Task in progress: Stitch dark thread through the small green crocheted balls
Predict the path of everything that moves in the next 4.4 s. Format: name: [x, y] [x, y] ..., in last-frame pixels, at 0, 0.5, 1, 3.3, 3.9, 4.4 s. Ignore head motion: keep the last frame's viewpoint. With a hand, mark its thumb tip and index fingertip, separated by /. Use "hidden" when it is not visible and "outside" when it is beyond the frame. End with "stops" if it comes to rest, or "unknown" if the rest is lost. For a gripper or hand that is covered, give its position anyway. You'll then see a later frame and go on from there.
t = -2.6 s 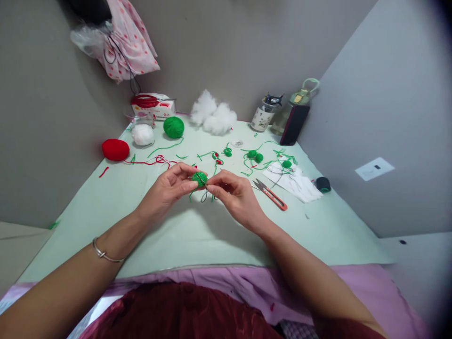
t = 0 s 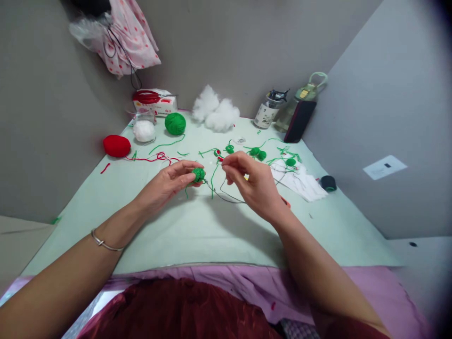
small green crocheted ball: [198, 174] [199, 175] [198, 176] [188, 167] [192, 170] [194, 170]
needle with dark thread: [220, 162] [212, 177] [210, 179] [282, 119] [241, 167] [218, 173]
left hand: [199, 176]/[203, 169] [201, 177]/[202, 170] [199, 182]/[200, 170] [193, 173]/[187, 163] [197, 177]/[191, 168] [195, 174]/[190, 160]
right hand: [227, 167]/[222, 169] [219, 175]/[216, 183] [219, 179]/[217, 188] [289, 121]/[273, 124] [240, 165]/[238, 178] [216, 172]/[220, 178]

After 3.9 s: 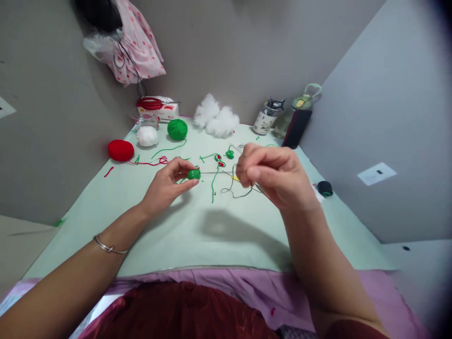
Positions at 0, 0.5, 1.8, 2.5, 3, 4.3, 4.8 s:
needle with dark thread: [242, 172] [219, 177] [200, 183] [204, 175] [200, 182] stops
left hand: [199, 181]/[192, 173] [198, 178]/[193, 165] [200, 183]/[200, 169] [192, 169]/[191, 164] [199, 179]/[190, 167] [193, 173]/[189, 163] [194, 176]/[188, 166]
right hand: [241, 170]/[238, 182] [218, 176]/[221, 182] [202, 188]/[201, 194] [210, 178]/[208, 182] [195, 189]/[198, 185] [200, 187]/[198, 189] [201, 187]/[200, 192]

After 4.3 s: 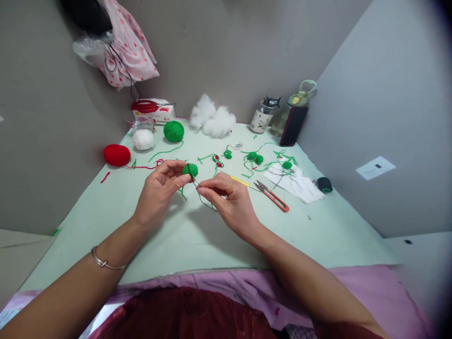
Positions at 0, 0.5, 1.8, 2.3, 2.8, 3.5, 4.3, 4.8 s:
small green crocheted ball: [191, 170] [192, 173] [198, 183] [195, 186] [195, 178] stops
needle with dark thread: [196, 184] [196, 186] [205, 181] [242, 153] [313, 99] [205, 181] [213, 182] [204, 186]
left hand: [190, 175]/[186, 166] [192, 179]/[185, 169] [199, 190]/[200, 180] [194, 193]/[199, 185] [196, 184]/[193, 174] [196, 189]/[200, 182] [196, 185]/[194, 172] [198, 188]/[195, 175]
right hand: [198, 190]/[196, 192] [199, 190]/[199, 195] [210, 176]/[211, 181] unknown

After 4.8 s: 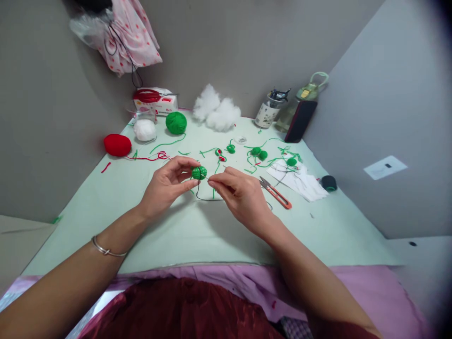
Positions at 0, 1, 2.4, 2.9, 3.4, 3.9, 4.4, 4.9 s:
small green crocheted ball: [199, 173] [199, 173] [200, 177] [201, 183] [200, 179] [200, 183] [199, 176] [199, 180]
needle with dark thread: [207, 179] [204, 178] [207, 178] [251, 139] [237, 152] [225, 163] [257, 152] [214, 174]
left hand: [201, 181]/[198, 168] [201, 181]/[197, 169] [201, 182]/[205, 172] [201, 190]/[206, 180] [202, 186]/[205, 176] [200, 185]/[203, 177] [197, 183]/[200, 170] [199, 188]/[201, 174]
right hand: [212, 182]/[208, 186] [206, 180]/[206, 186] [204, 175]/[211, 177] [251, 126]/[253, 137] unknown

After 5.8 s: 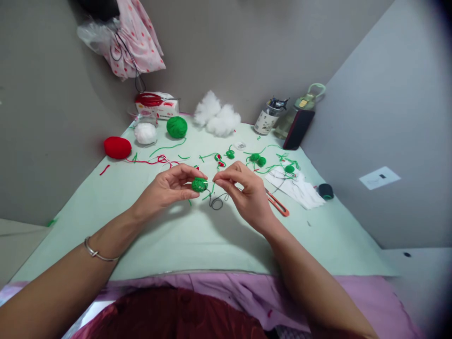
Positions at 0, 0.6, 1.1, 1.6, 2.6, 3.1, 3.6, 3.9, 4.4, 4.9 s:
small green crocheted ball: [199, 185] [198, 188] [203, 190] [202, 192] [203, 191] [165, 161] [183, 169] [203, 186] [200, 184] [201, 183]
needle with dark thread: [210, 182] [207, 185] [212, 187] [209, 188] hidden hidden [326, 166] [267, 179] [206, 192] [210, 189]
left hand: [202, 195]/[201, 180] [203, 195]/[197, 185] [208, 201]/[202, 187] [206, 202]/[200, 188] [207, 196]/[206, 191] [167, 166]/[165, 162] [187, 174]/[184, 164] [205, 194]/[207, 183] [201, 184]/[201, 181] [205, 188]/[202, 178]
right hand: [218, 180]/[213, 183] [213, 184]/[208, 187] [214, 186]/[211, 187] [214, 187]/[210, 189] [214, 190]/[202, 190] unknown

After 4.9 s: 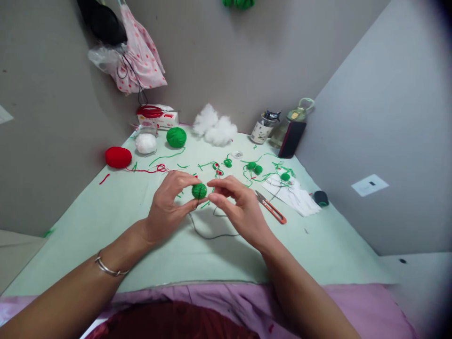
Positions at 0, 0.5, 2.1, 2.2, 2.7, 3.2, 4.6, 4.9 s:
small green crocheted ball: [199, 191] [205, 189] [183, 170] [190, 176] [192, 181] [195, 186] [189, 188] [196, 189]
needle with dark thread: [208, 197] [212, 190] [309, 196] [240, 196] [201, 194] [200, 193] hidden [264, 163]
left hand: [204, 196]/[200, 186] [204, 198]/[205, 184] [182, 173]/[180, 166] [190, 180]/[188, 172] [194, 186]/[188, 179] [197, 189]/[189, 186] [189, 195]/[192, 187] [197, 195]/[197, 185]
right hand: [208, 193]/[208, 192] [212, 186]/[208, 199] [305, 202]/[304, 213] [248, 197]/[247, 205] [208, 199]/[205, 205] [203, 196]/[203, 201] unknown

